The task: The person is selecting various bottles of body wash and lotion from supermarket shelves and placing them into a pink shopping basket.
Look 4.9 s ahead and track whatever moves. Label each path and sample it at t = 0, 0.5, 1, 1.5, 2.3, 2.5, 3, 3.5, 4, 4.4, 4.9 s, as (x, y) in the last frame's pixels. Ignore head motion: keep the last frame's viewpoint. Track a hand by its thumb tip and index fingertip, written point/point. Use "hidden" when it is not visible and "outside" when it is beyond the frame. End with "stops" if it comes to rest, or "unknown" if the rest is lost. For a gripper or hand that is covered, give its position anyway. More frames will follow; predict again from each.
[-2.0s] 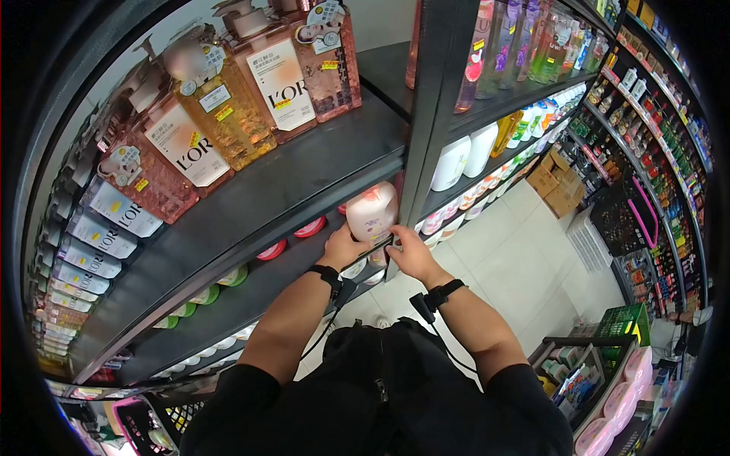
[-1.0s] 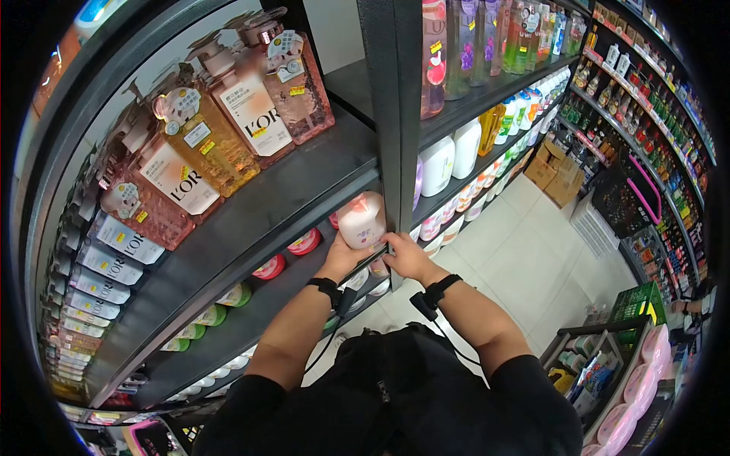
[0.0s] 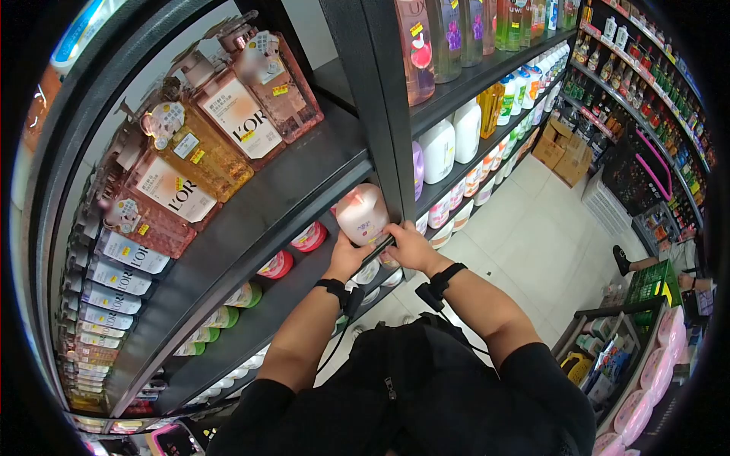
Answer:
left hand: (372, 245)/(357, 225) (373, 246)/(356, 227) (371, 245)/(355, 229) (362, 253)/(342, 237) outside outside outside outside outside outside outside
right hand: (389, 251)/(386, 232) (388, 250)/(385, 231) (388, 250)/(384, 230) (396, 253)/(393, 235) (420, 318)/(419, 314) (316, 357)/(315, 351) (259, 422)/(258, 418) outside outside outside outside

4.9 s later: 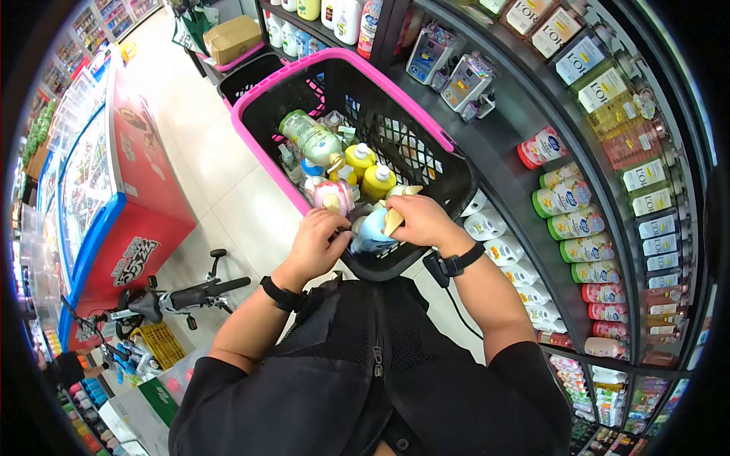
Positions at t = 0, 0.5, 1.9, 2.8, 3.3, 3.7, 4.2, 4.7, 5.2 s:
blue pump bottle: (373, 230) (389, 224) (584, 363) (603, 331) (613, 329) (606, 331) (602, 335) stops
left hand: (348, 236)/(347, 228) (368, 262)/(360, 202) (562, 371)/(570, 349) (583, 333)/(591, 318) (591, 327)/(596, 318) (584, 329)/(591, 316) (584, 336)/(591, 321) (578, 334)/(589, 316) (578, 335)/(586, 318)
right hand: (392, 230)/(391, 211) (411, 216)/(422, 196) (577, 359)/(589, 342) (598, 330)/(599, 327) (610, 328)/(615, 321) (599, 335)/(604, 328) (581, 347)/(589, 337) stops

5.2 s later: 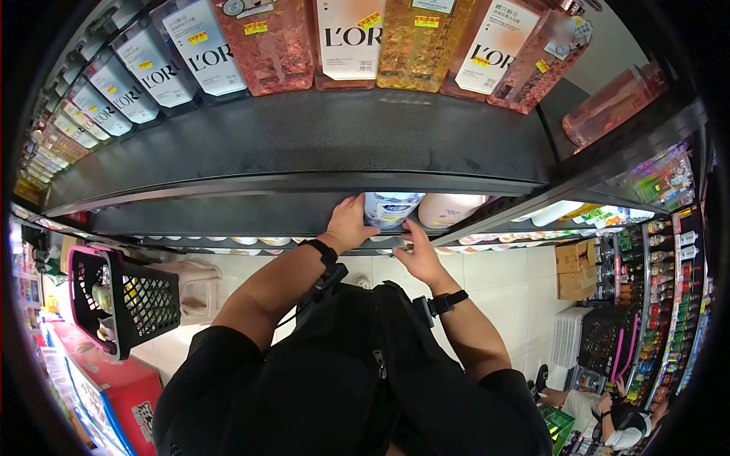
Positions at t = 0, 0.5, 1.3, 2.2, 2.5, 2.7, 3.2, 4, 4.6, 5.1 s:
green floral pump bottle: (105, 296) (105, 296) (105, 296) (105, 296) (105, 297) (105, 296) (102, 289) (84, 289) (88, 339) (91, 355)
left hand: (375, 232)/(367, 198) (369, 234)/(359, 201) (243, 415)/(245, 418) (201, 395)/(207, 397) (261, 398)/(269, 402) (248, 393)/(255, 393) (194, 395)/(200, 396) (139, 389)/(140, 389) (99, 358)/(90, 325) (70, 363)/(76, 338)
right hand: (393, 251)/(407, 221) (403, 251)/(410, 234) (316, 298)/(319, 295) (101, 297)/(106, 292) (106, 304)/(114, 304) (104, 306)/(112, 306) (95, 291)/(103, 290) (68, 292)/(70, 279) (66, 341)/(64, 331) (47, 339)/(49, 330)

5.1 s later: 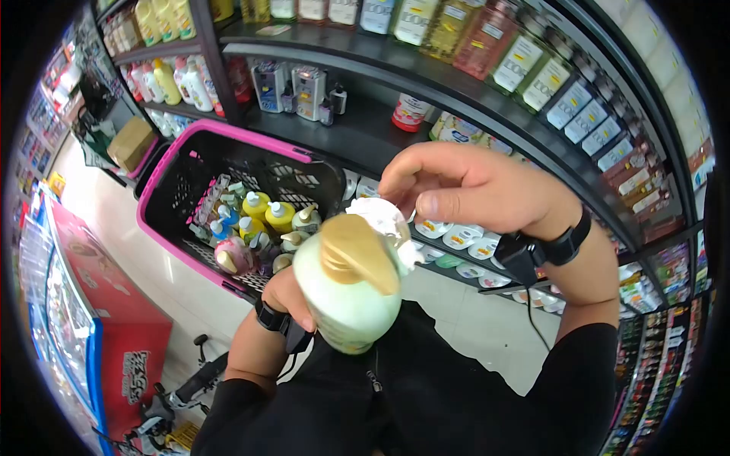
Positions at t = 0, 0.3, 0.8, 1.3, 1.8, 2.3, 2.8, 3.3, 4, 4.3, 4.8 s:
green floral pump bottle: (349, 291) (495, 292) (587, 283) (567, 251) (556, 239) (565, 220) (543, 209) stops
left hand: (305, 299)/(369, 249) (439, 323)/(500, 257) (556, 271)/(562, 296) (545, 254)/(544, 252) (536, 251)/(538, 245) (547, 232)/(545, 219) (527, 230)/(521, 202) (514, 232)/(516, 209) (451, 226)/(447, 222) (270, 241)/(257, 240) (231, 256)/(223, 256)
right hand: (417, 209)/(380, 192) (546, 249)/(543, 194) (607, 271)/(566, 228) (575, 237)/(564, 226) (568, 228)/(554, 225) (560, 221)/(557, 207) (540, 219)/(545, 201) (523, 232)/(527, 218) (528, 256)/(537, 242) (492, 310)/(497, 298) (473, 305)/(475, 298)

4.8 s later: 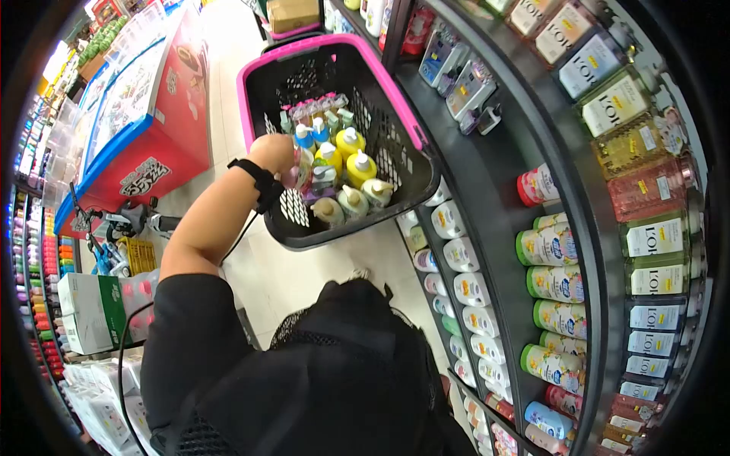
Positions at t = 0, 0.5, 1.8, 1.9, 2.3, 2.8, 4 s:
pink floral pump bottle: (297, 169) (293, 163) (499, 413) (501, 425) (522, 432) (550, 418) (551, 403)
left hand: (286, 166)/(281, 160) (283, 147)/(282, 141) (517, 364)/(529, 354) (490, 387)/(504, 376) (492, 435)/(512, 422) (522, 418)/(543, 401) (523, 396)/(535, 385)
right hand: (430, 379)/(437, 376) (435, 351)/(439, 349) (479, 423)/(507, 398) (483, 431)/(505, 412) (511, 436)/(526, 424) (537, 421)/(550, 416) (536, 402)/(546, 401)

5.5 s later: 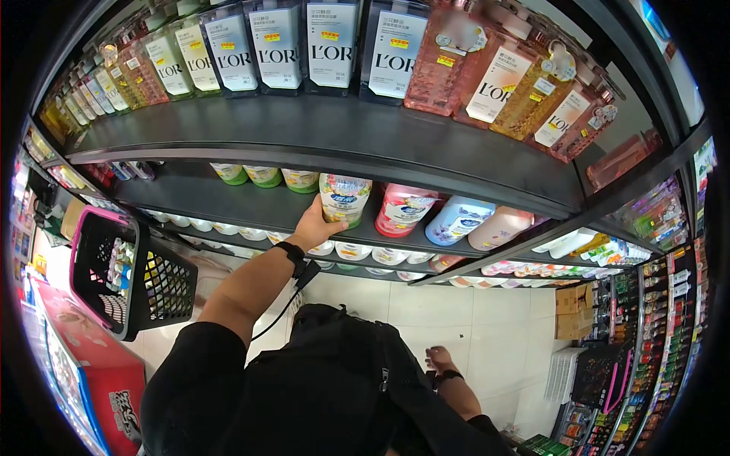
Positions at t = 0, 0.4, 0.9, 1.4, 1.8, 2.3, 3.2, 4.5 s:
green floral pump bottle: hidden hidden hidden hidden (145, 309) (145, 309) hidden (85, 332)
left hand: (345, 225)/(331, 196) (341, 225)/(330, 193) (299, 257)/(291, 241) (228, 363)/(224, 368) (210, 398)/(214, 404) (208, 400)/(212, 403) (224, 407)/(231, 410) (92, 358)/(89, 315)
right hand: (425, 351)/(424, 351) (414, 352)/(415, 354) (405, 370)/(405, 374) (374, 327)/(377, 330) (293, 318)/(296, 316) (114, 300)/(113, 293) (157, 306)/(154, 306) (54, 325)/(52, 312)

